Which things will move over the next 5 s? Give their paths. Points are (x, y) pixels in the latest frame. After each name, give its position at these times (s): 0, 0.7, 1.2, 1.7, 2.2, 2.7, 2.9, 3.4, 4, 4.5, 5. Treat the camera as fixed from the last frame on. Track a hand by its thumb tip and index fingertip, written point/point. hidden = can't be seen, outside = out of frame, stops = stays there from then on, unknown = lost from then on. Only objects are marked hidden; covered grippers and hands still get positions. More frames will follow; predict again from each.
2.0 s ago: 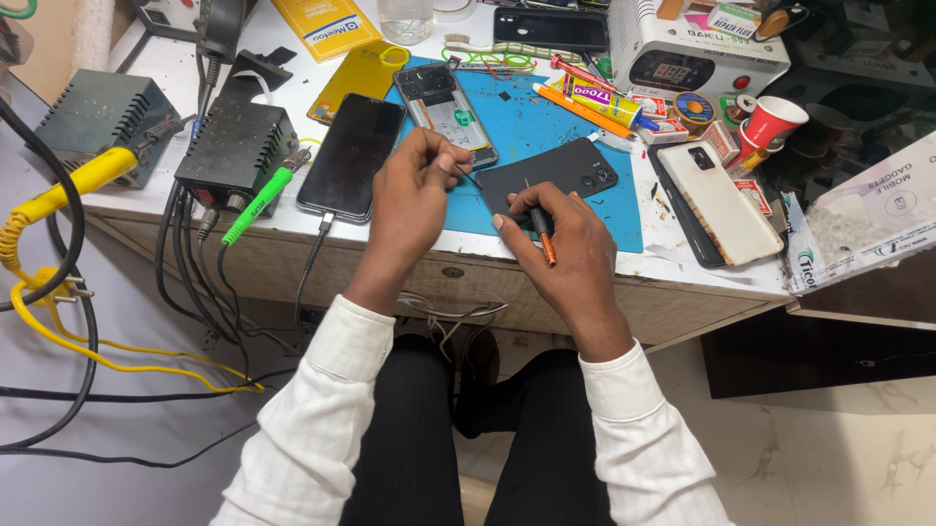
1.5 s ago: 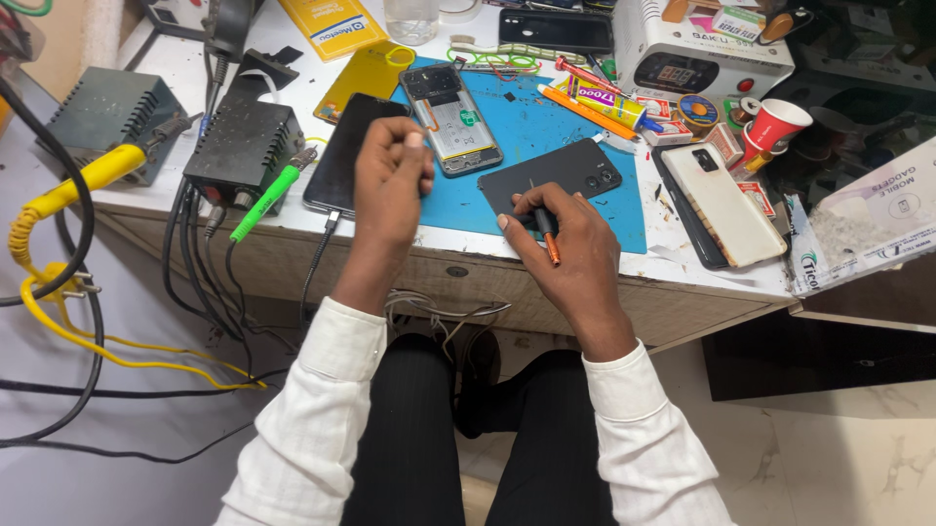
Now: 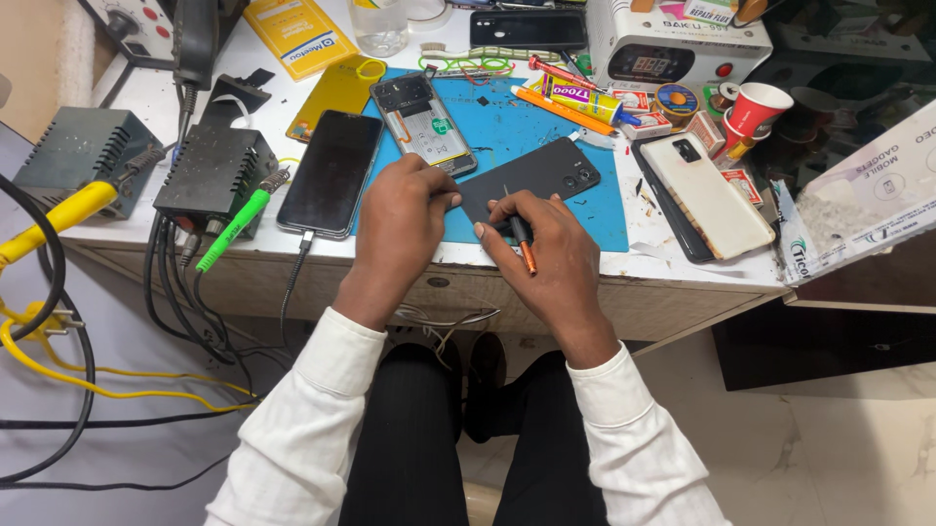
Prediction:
craft knife with orange and black handle: (522, 241) (483, 244) (503, 250) (529, 252) (531, 251) (534, 252) (542, 246) (521, 227) (518, 226) (513, 225) (501, 219)
left hand: (458, 198)/(452, 189) (438, 197)/(436, 185) (402, 151)/(410, 164) (464, 139)/(448, 74) (467, 205)/(463, 200) (453, 200)/(463, 178) (456, 243)/(463, 223) (517, 298)/(487, 239) (519, 295)/(486, 241) (522, 301)/(486, 246) (523, 302)/(487, 252)
right hand: (480, 227)/(499, 221) (474, 235)/(464, 215) (481, 241)/(478, 230) (507, 247)/(503, 238) (506, 243)/(505, 236) (506, 244)/(505, 236) (510, 223)/(493, 214) (487, 216)/(494, 216) (483, 212)/(492, 219) (478, 210)/(489, 216) (472, 204)/(486, 210)

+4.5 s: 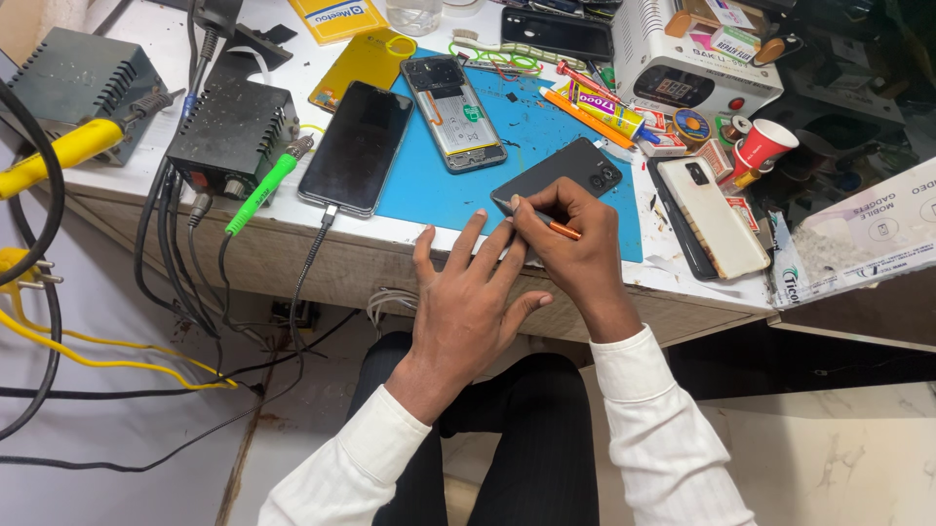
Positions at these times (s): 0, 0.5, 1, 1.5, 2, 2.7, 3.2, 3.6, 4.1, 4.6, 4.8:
craft knife with orange and black handle: (547, 224) (536, 216) (555, 222) (549, 215) (564, 194) (576, 184) (585, 177) (602, 171) (613, 194) (661, 210) (641, 233)
dark gray phone back panel: (557, 178) (557, 178) (555, 178) (558, 179) (543, 196) (561, 179) (550, 193) (554, 197) (550, 183) (571, 180) (571, 180)
left hand: (549, 299)/(519, 241) (550, 301)/(519, 247) (549, 298)/(521, 237) (551, 298)/(522, 237) (549, 291)/(523, 233) (555, 292)/(514, 220) (556, 292)/(516, 221) (554, 294)/(513, 225) (599, 327)/(558, 252) (587, 297)/(524, 207) (574, 264)/(527, 181)
right hand: (516, 204)/(523, 212) (511, 198)/(521, 206) (522, 202)/(528, 209) (521, 196)/(524, 202) (528, 188)/(520, 175) (503, 193)/(508, 173) (568, 148)/(571, 150) (578, 140)/(574, 114) (593, 174)/(591, 164) (641, 179)/(654, 161) (613, 209)/(618, 195)

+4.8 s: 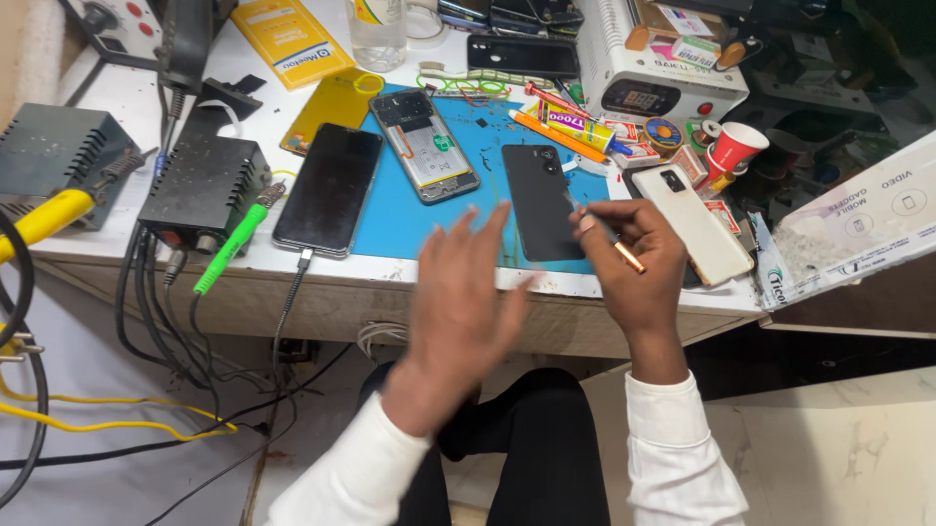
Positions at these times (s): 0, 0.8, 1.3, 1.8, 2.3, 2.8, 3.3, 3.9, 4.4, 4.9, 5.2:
craft knife with orange and black handle: (617, 244) (582, 292) (571, 284) (592, 287) (584, 284) (590, 285) (584, 283) (584, 285) (576, 279) (587, 282) (578, 279)
left hand: (550, 284)/(495, 207) (527, 214)/(532, 191) (523, 207)/(534, 189) stops
right hand: (588, 223)/(591, 208) (551, 270)/(557, 272) (545, 262)/(551, 264) (562, 260)/(572, 275) (556, 259)/(566, 273) stops

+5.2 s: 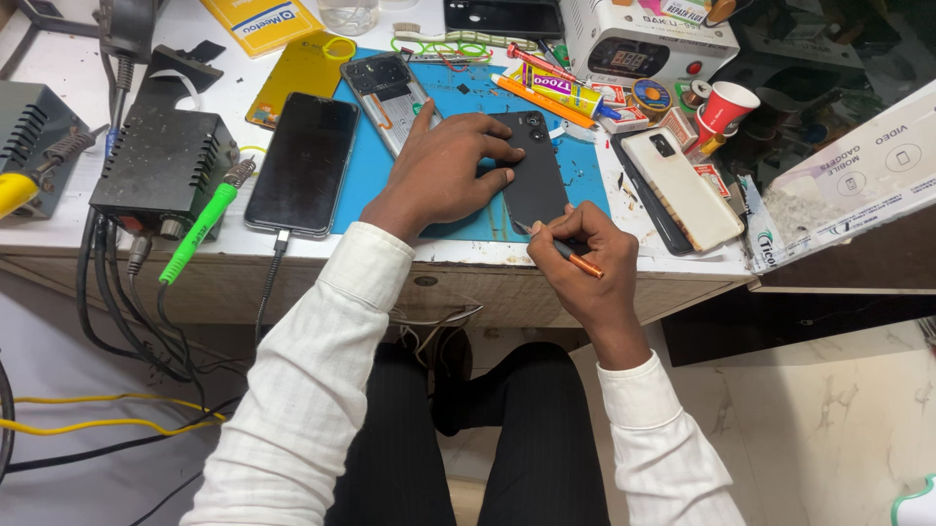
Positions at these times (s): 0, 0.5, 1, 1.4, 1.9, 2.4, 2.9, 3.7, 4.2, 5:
craft knife with orange and black handle: (567, 254) (567, 253) (564, 245) (568, 238) (590, 231) (584, 246) (576, 249) stops
left hand: (507, 175)/(517, 161) (506, 175)/(516, 158) (508, 194)/(522, 181) (499, 208)/(513, 208) (500, 208)/(513, 200) (507, 170)/(508, 169) (414, 128)/(424, 126) (438, 111)/(448, 145) (485, 124)/(450, 100) unknown
right hand: (539, 229)/(552, 244) (539, 227)/(554, 243) (535, 218)/(556, 239) (541, 214)/(557, 233) (567, 208)/(575, 209) (564, 222)/(560, 211) (560, 225)/(554, 226) stops

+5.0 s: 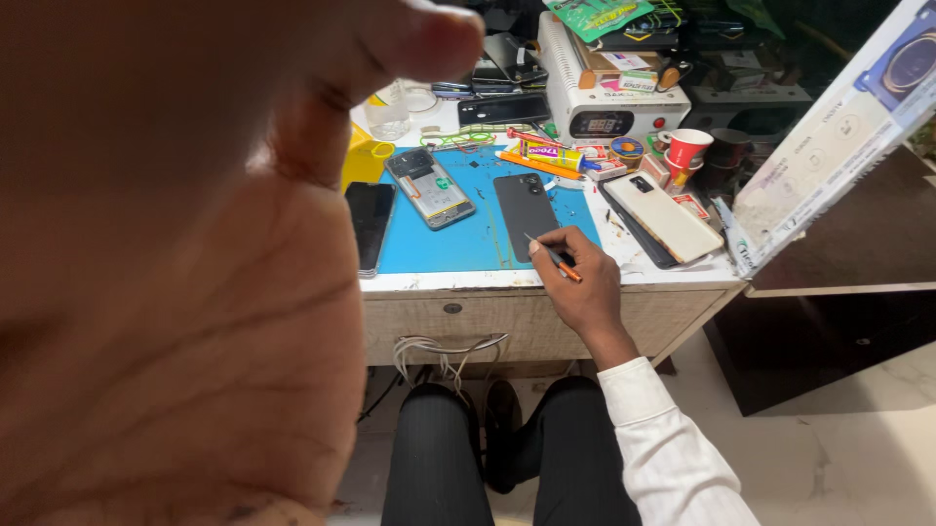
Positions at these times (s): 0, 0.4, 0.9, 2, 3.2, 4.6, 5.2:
left hand: (76, 289)/(130, 117) (140, 133)/(145, 21) (426, 196)/(393, 114) (542, 306)/(514, 261) (551, 309)/(525, 260) (504, 236)/(514, 231) (487, 197)/(489, 202)
right hand: (535, 247)/(542, 245) (535, 255)/(542, 252) (537, 246)/(544, 245) (539, 246)/(547, 239) (534, 250)/(540, 253) (546, 231)/(548, 232) (526, 245)/(529, 238)

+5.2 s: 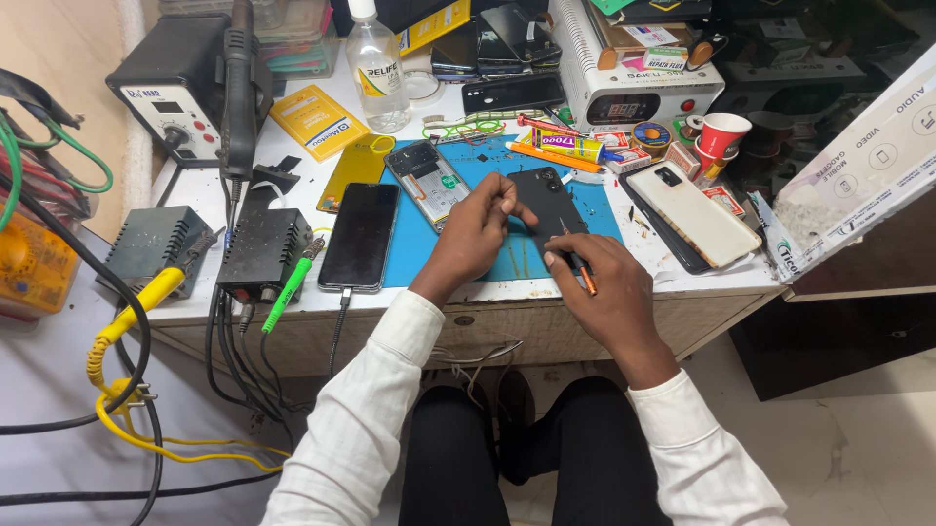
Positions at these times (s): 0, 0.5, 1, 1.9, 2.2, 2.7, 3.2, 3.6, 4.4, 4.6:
craft knife with orange and black handle: (581, 266) (578, 265) (578, 266) (577, 265) (576, 265) (577, 266) (575, 266) (618, 260) (578, 238) (573, 239)
left hand: (505, 202)/(507, 207) (530, 218)/(517, 208) (485, 192)/(485, 193) (466, 126)/(461, 108) (486, 133)/(478, 129) (477, 122)/(474, 133) (466, 124)/(446, 98) (546, 272)/(539, 253) (561, 302)/(544, 266) (563, 301)/(545, 266)
right hand: (551, 258)/(553, 248) (545, 259)/(550, 250) (544, 260)/(549, 253) (548, 259)/(550, 252) (545, 259)/(550, 249) (546, 259)/(549, 251) (542, 263)/(548, 253) (587, 246)/(588, 241) (555, 232)/(557, 233) (551, 234)/(555, 235)

